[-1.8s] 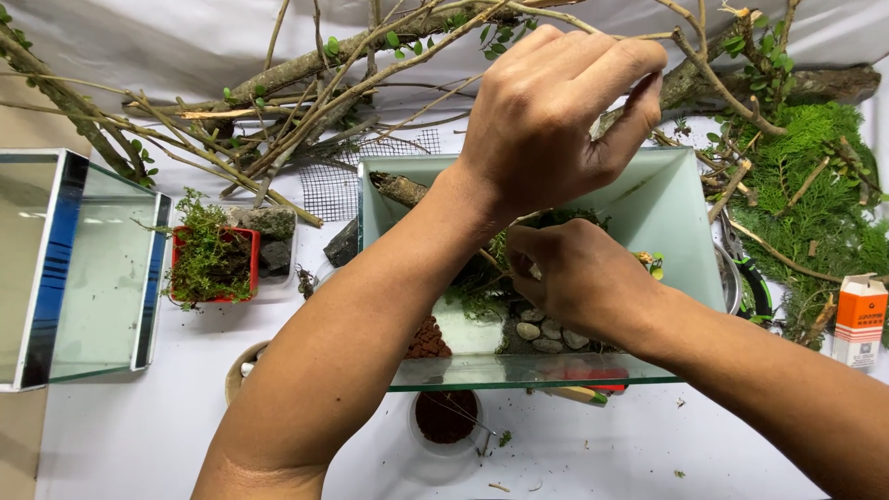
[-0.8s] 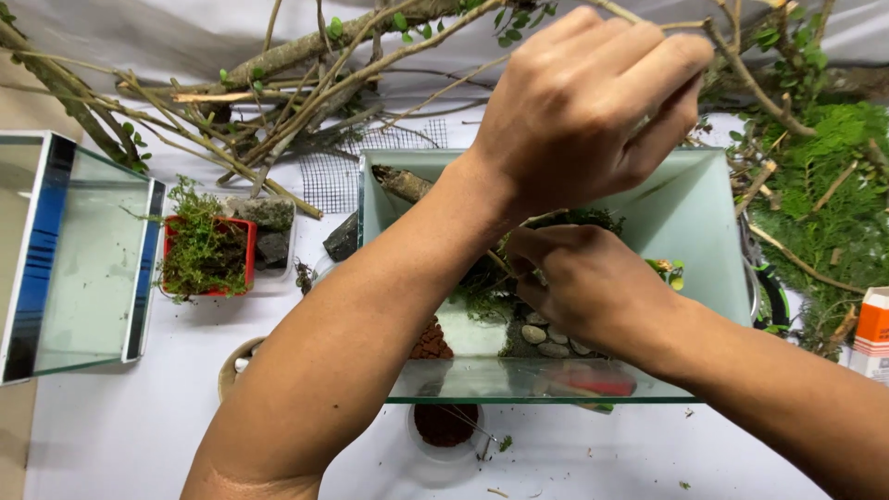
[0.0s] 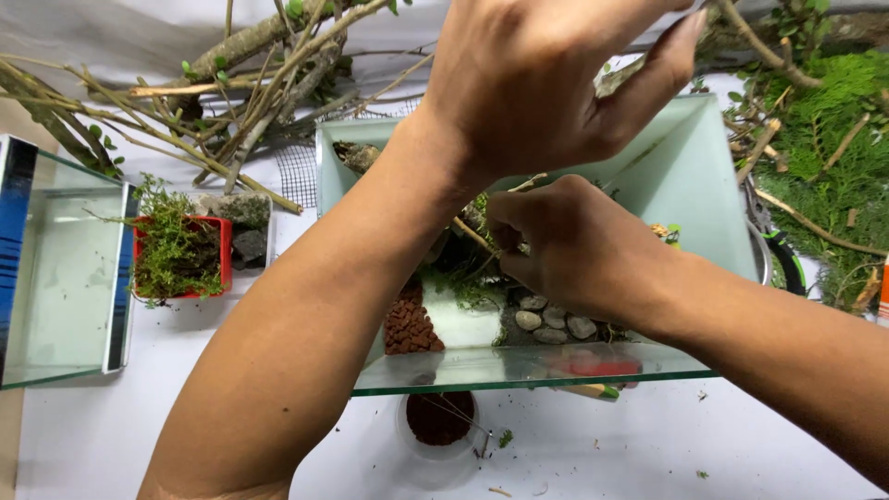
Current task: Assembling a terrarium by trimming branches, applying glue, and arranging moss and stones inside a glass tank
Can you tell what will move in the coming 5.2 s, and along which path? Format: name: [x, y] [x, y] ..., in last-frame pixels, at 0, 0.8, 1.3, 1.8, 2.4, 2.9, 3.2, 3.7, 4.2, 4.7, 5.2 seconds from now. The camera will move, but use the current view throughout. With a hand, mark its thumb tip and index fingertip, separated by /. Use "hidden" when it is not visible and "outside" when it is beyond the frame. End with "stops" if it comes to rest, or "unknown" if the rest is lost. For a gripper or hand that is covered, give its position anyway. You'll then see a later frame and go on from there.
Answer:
thin brown twig: hidden hidden hidden [472, 222] [431, 143] [424, 133] [381, 104] [384, 127] [382, 138] [350, 133] [349, 131]
right hand: [521, 256]/[528, 253] [517, 251]/[526, 245] [508, 249]/[507, 262] [530, 200]/[517, 226] [482, 223]/[486, 207] [465, 211]/[466, 179] [431, 170]/[413, 149] [429, 165]/[406, 144] [436, 187]/[396, 138] [431, 190]/[398, 142] [429, 192]/[396, 143]

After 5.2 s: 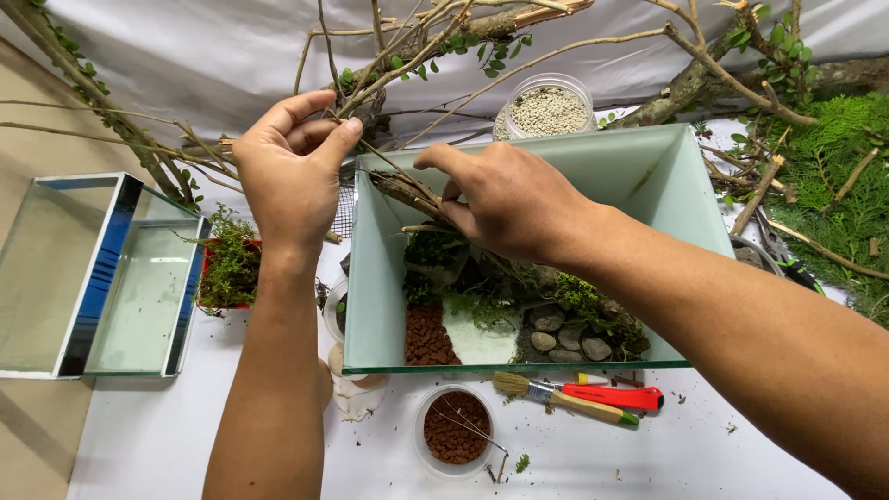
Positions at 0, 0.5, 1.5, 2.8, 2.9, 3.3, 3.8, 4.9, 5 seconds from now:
thin brown twig: [383, 157] [383, 158] [355, 136] [359, 142] [359, 142] [363, 142] [368, 146] stops
left hand: [358, 121]/[336, 95] [363, 132]/[334, 95] [431, 208]/[431, 207] [425, 207]/[429, 212] [425, 207]/[429, 212] [434, 214]/[441, 208] [433, 215]/[437, 214] stops
right hand: [447, 207]/[420, 167] [452, 204]/[422, 167] [451, 208]/[426, 167] [471, 211]/[437, 185] [472, 212]/[438, 186] [466, 209]/[446, 190] [476, 212]/[439, 190] outside [841, 328]/[863, 311]

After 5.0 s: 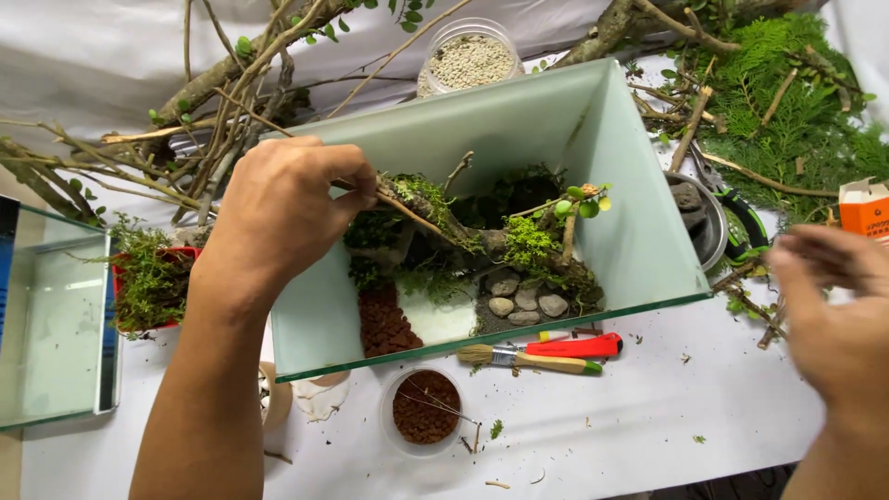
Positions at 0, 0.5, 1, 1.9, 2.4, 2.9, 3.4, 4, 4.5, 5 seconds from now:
small white glue bottle: hidden hidden hidden [852, 295] [492, 159] [416, 187] [405, 183] [381, 182] [381, 187] [392, 180]
right hand: [775, 249]/[793, 230] [631, 301]/[649, 265] [638, 297]/[631, 291] [829, 310]/[834, 301] [504, 184]/[500, 166] [452, 189]/[463, 193] [464, 188]/[454, 199] [438, 173]/[416, 181] [439, 176]/[428, 186] [444, 177]/[423, 176]

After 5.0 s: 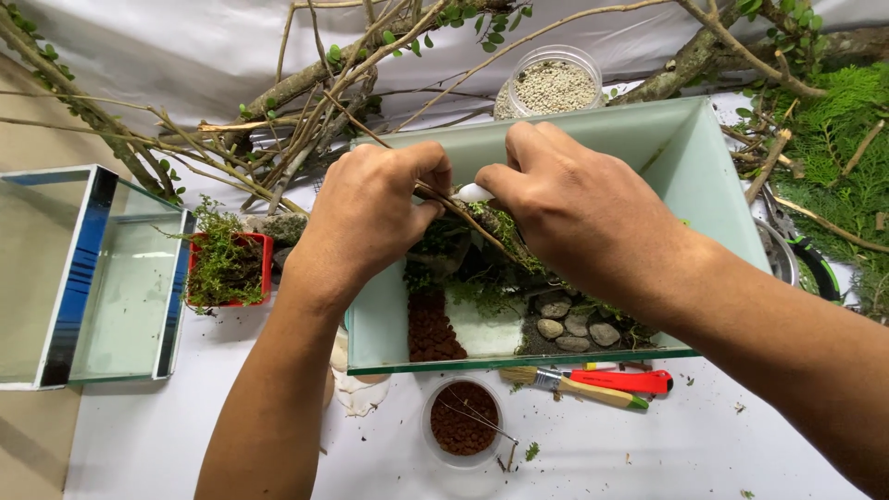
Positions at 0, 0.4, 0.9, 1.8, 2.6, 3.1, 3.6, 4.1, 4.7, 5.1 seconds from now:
small white glue bottle: [475, 193] [475, 191] [466, 187] [456, 186] stops
left hand: [429, 204]/[440, 190] [428, 205]/[435, 183] [428, 202]/[435, 180] [425, 202]/[446, 166] [423, 200]/[445, 164] [437, 202]/[451, 163] [435, 201]/[449, 162] [446, 194]/[450, 156] stops
right hand: [527, 195]/[506, 192] [527, 194]/[510, 194] [515, 189]/[505, 190] [498, 186]/[496, 192] [472, 179]/[476, 189] [476, 179]/[483, 186] [484, 179]/[492, 186] [494, 176]/[493, 186] [469, 179]/[477, 187] [478, 176]/[484, 181]

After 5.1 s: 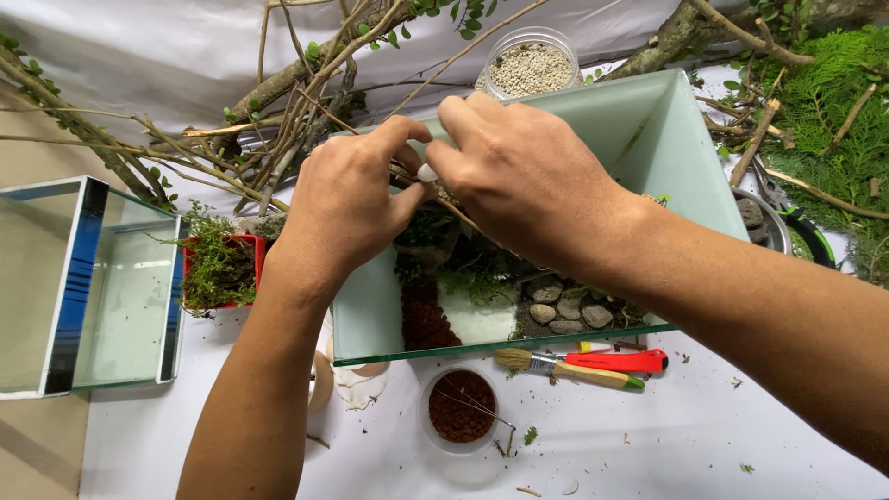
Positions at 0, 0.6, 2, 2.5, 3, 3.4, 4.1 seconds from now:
small white glue bottle: [428, 172] [469, 134] [490, 82] stops
left hand: [424, 187]/[423, 141] [426, 185]/[423, 132] [410, 194]/[426, 150] [425, 194]/[430, 155] stops
right hand: [455, 162]/[461, 167] [478, 145]/[491, 134] [488, 98]/[499, 78] stops

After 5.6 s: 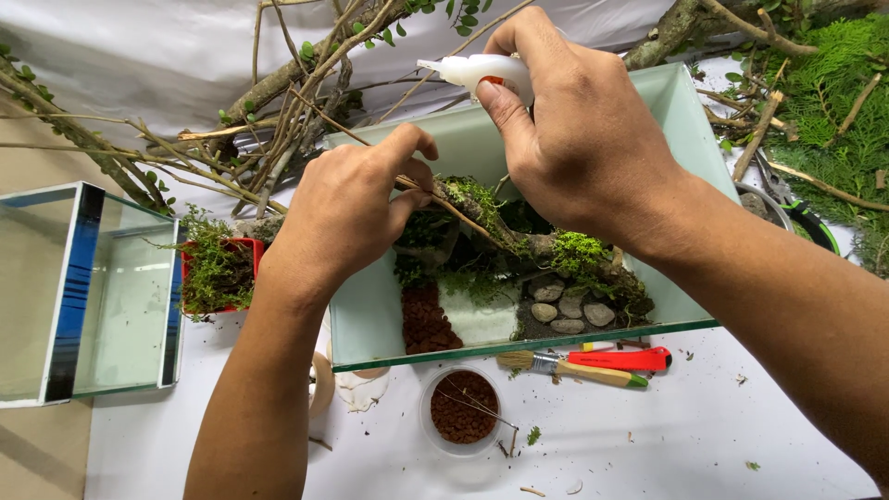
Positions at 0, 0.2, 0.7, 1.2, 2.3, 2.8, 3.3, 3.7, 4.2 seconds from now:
thin brown twig: [350, 133] [350, 134] [350, 131] [349, 131] [351, 131] [350, 128] [346, 130] [344, 130] [310, 100]
small white glue bottle: [486, 72] [487, 70] [498, 80] [495, 85] [495, 85] [494, 84] [492, 89] [487, 89] [478, 90]
right hand: [485, 91]/[496, 68] [488, 89]/[499, 61] [487, 90]/[526, 86] [492, 103]/[525, 102] [495, 102]/[527, 102] [493, 102]/[526, 102] [495, 107]/[523, 104] [487, 105]/[517, 103] [475, 117]/[479, 37]

